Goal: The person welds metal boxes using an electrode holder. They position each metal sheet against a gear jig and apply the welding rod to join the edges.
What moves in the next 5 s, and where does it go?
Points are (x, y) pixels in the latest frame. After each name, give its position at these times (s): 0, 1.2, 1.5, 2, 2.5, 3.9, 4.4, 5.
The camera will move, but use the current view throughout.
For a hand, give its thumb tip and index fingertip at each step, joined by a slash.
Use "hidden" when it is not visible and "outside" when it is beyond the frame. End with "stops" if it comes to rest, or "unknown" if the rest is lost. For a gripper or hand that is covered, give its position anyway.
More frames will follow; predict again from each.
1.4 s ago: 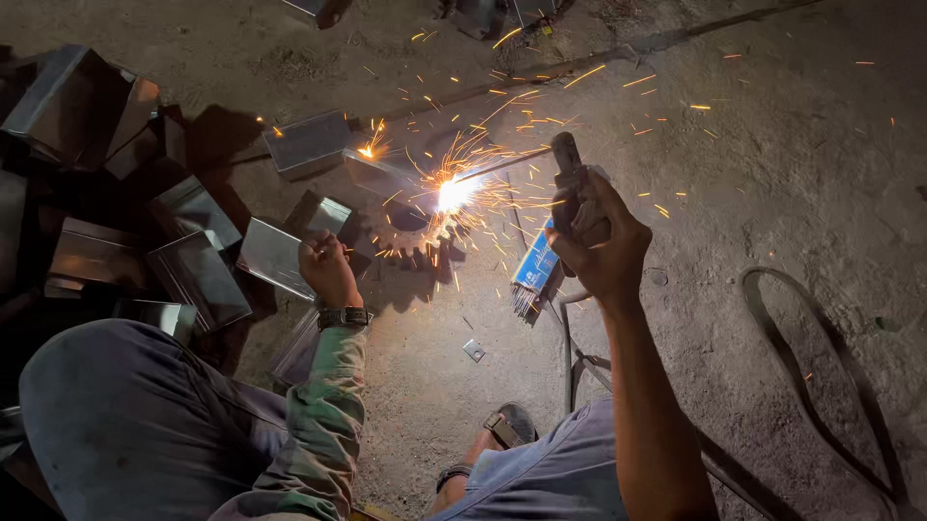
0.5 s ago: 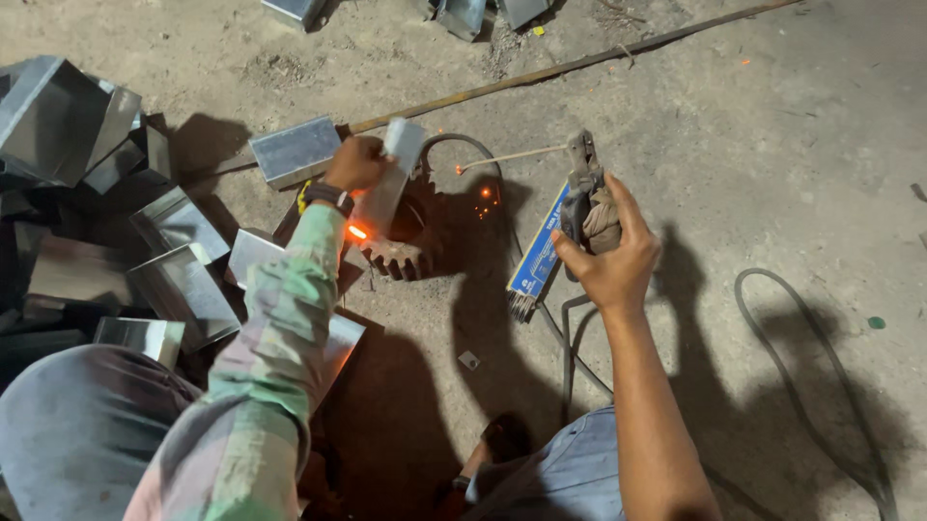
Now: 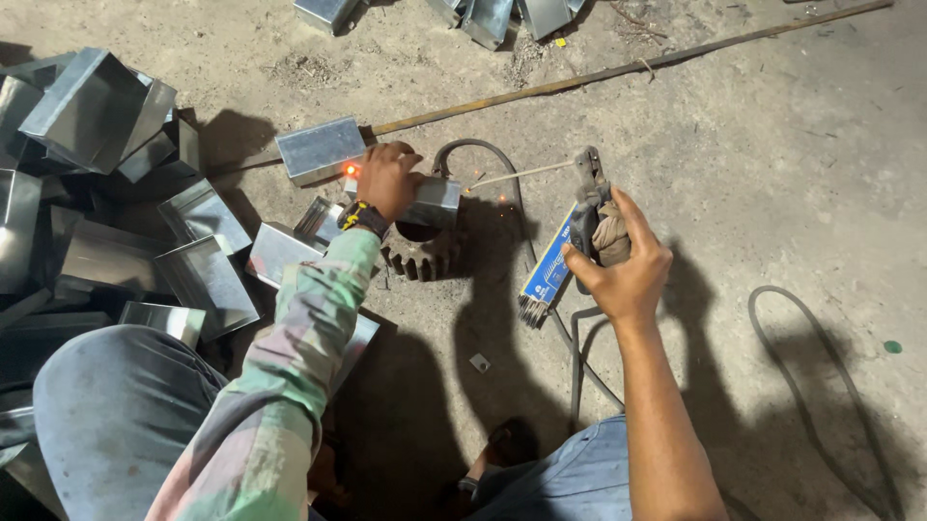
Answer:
left hand: (417, 174)/(417, 161) (335, 170)/(335, 164) (338, 167)/(336, 163) (343, 170)/(338, 167) (387, 177)/(376, 161) (396, 182)/(393, 190) (365, 202)/(360, 208) (355, 209)/(353, 209)
right hand: (569, 246)/(617, 187) (562, 245)/(606, 188) (563, 249)/(583, 198) (554, 247)/(599, 189) (568, 242)/(619, 194) (561, 249)/(605, 200) (553, 251)/(596, 198) (555, 251)/(598, 199)

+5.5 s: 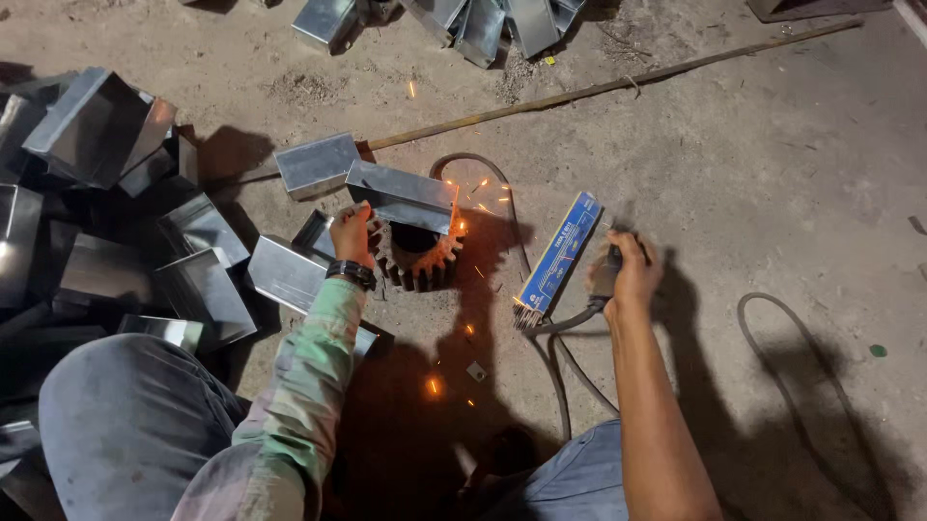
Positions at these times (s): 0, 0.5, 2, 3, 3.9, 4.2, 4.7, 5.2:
electrode holder with welding rod: (608, 263) (590, 218) (611, 217) (598, 217) (592, 218) (594, 221) (610, 224) (607, 202)
galvanized sheet metal box: (403, 197) (403, 197) (406, 192) (414, 217) stops
left hand: (365, 203)/(363, 209) (353, 204)/(356, 209) (389, 180)/(386, 181) (431, 201)/(425, 196) (345, 187)/(335, 183) (347, 187)/(338, 186) (400, 243)/(411, 223) (388, 231)/(402, 213)
right hand: (614, 235)/(611, 236) (573, 239)/(611, 201) (588, 232)/(624, 202) (580, 237)/(618, 202) (574, 237)/(610, 200) (578, 238)/(612, 202) (607, 233)/(615, 212) (594, 218)/(623, 177)

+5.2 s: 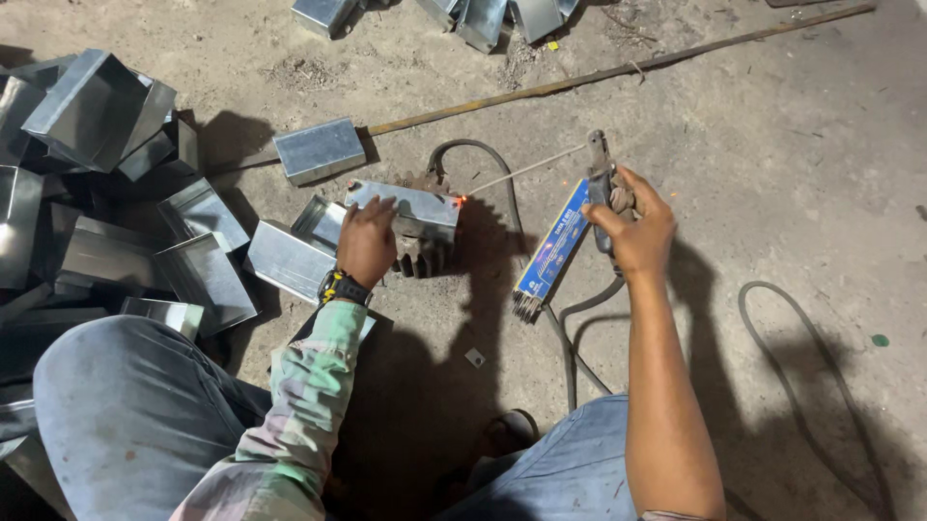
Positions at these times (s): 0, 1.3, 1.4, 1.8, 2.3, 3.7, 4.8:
electrode holder with welding rod: (601, 191) (628, 202) (625, 196) (603, 200) (602, 203) (635, 199) (661, 214)
left hand: (383, 225)/(396, 207) (386, 238)/(394, 220) (384, 226)/(390, 211) (354, 207)/(359, 193) (354, 212)/(358, 193) (405, 210)/(416, 197) (312, 69)/outside
right hand: (588, 207)/(617, 165) (620, 204)/(630, 184) (618, 204)/(630, 180) (595, 211)/(611, 183) (592, 215)/(609, 189) (623, 205)/(638, 182) (650, 213)/(671, 194)

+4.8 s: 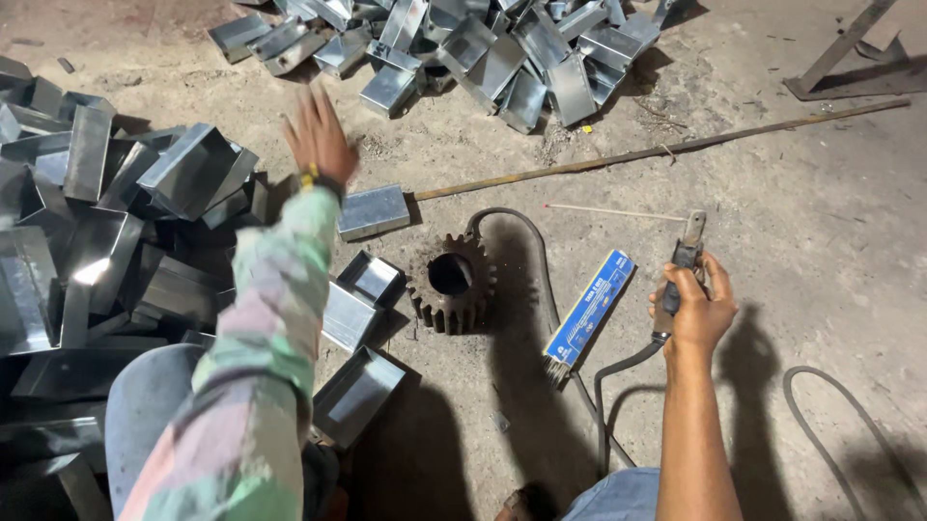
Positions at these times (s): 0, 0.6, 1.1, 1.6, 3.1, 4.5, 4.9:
electrode holder with welding rod: (681, 269) (641, 266) (638, 266) (642, 265) (596, 259) stops
galvanized sheet metal box: (346, 316) (323, 306) (329, 272) (431, 269) (421, 248) stops
left hand: (355, 144)/(312, 81) (369, 305)/(320, 325) (351, 283)/(319, 280) (407, 255)/(419, 240) (334, 280)/(332, 279) (344, 282)/(340, 280) (348, 281)/(345, 280)
right hand: (670, 268)/(689, 250) (628, 270)/(648, 244) (627, 271)/(646, 245) (633, 270)/(652, 244) (591, 273)/(609, 242) (588, 276)/(598, 251) (587, 270)/(601, 245)

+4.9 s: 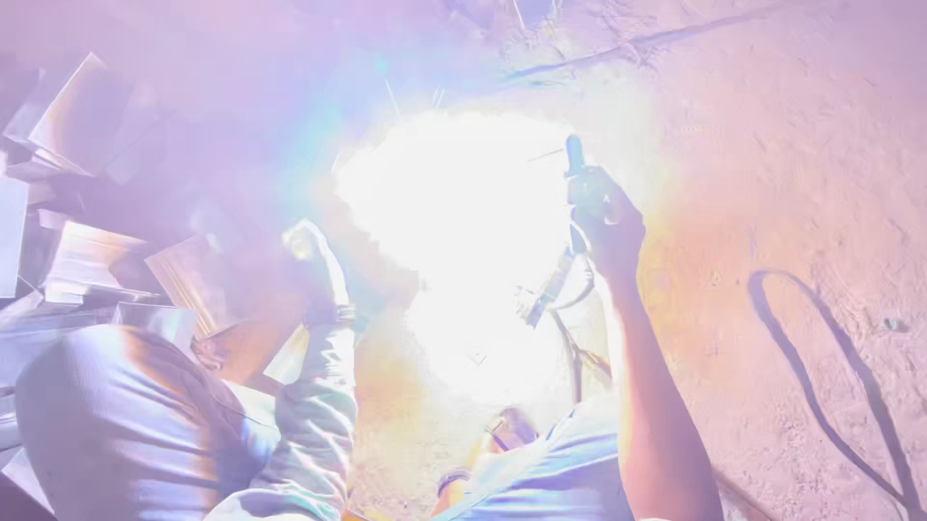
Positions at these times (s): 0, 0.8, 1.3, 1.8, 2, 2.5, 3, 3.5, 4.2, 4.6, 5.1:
electrode holder with welding rod: (578, 195) (601, 191) (593, 193) (576, 197) (577, 198) (573, 200) (610, 188) (595, 202) (594, 200) (582, 202) (573, 202)
galvanized sheet metal box: (385, 182) (378, 176) (396, 199) (381, 205) (381, 206) (381, 206) (390, 210) (385, 234) (390, 193) stops
left hand: (310, 225)/(307, 224) (375, 154)/(374, 152) (388, 162)/(387, 151) (306, 173)/(304, 169) (300, 175)/(301, 172) (302, 177)/(302, 176) (395, 206)/(375, 167) (387, 260)/(393, 257) (381, 171)/(379, 167) (374, 180)/(365, 189) (296, 204)/(286, 206)
right hand: (570, 206)/(585, 178) (590, 203)/(609, 173) (583, 207)/(602, 175) (566, 206)/(587, 170) (566, 213)/(584, 179) (560, 212)/(574, 191) (595, 202)/(614, 170) (585, 211)/(603, 180) (584, 215)/(602, 178) (573, 217)/(591, 182) (565, 216)/(583, 179)

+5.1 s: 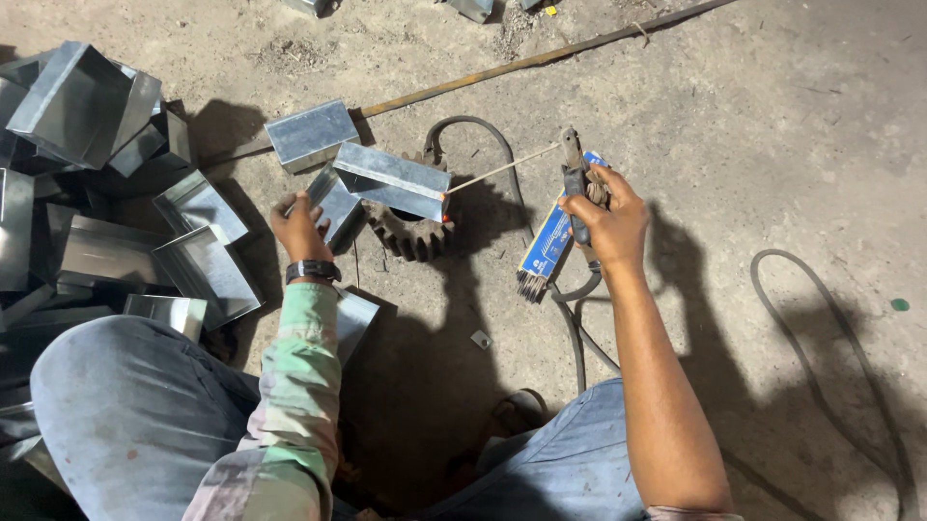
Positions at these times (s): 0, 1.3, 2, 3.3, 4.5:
electrode holder with welding rod: (575, 185) (576, 238) (560, 183) (570, 182) (574, 183)
left hand: (301, 194)/(292, 197) (312, 199)/(306, 200) (324, 197)/(325, 199) (332, 203)/(328, 206) (353, 162)/(352, 158)
right hand: (567, 198)/(585, 161) (581, 202)/(563, 227) (553, 209)/(582, 161) (558, 207)/(586, 160) (567, 200)/(592, 161)

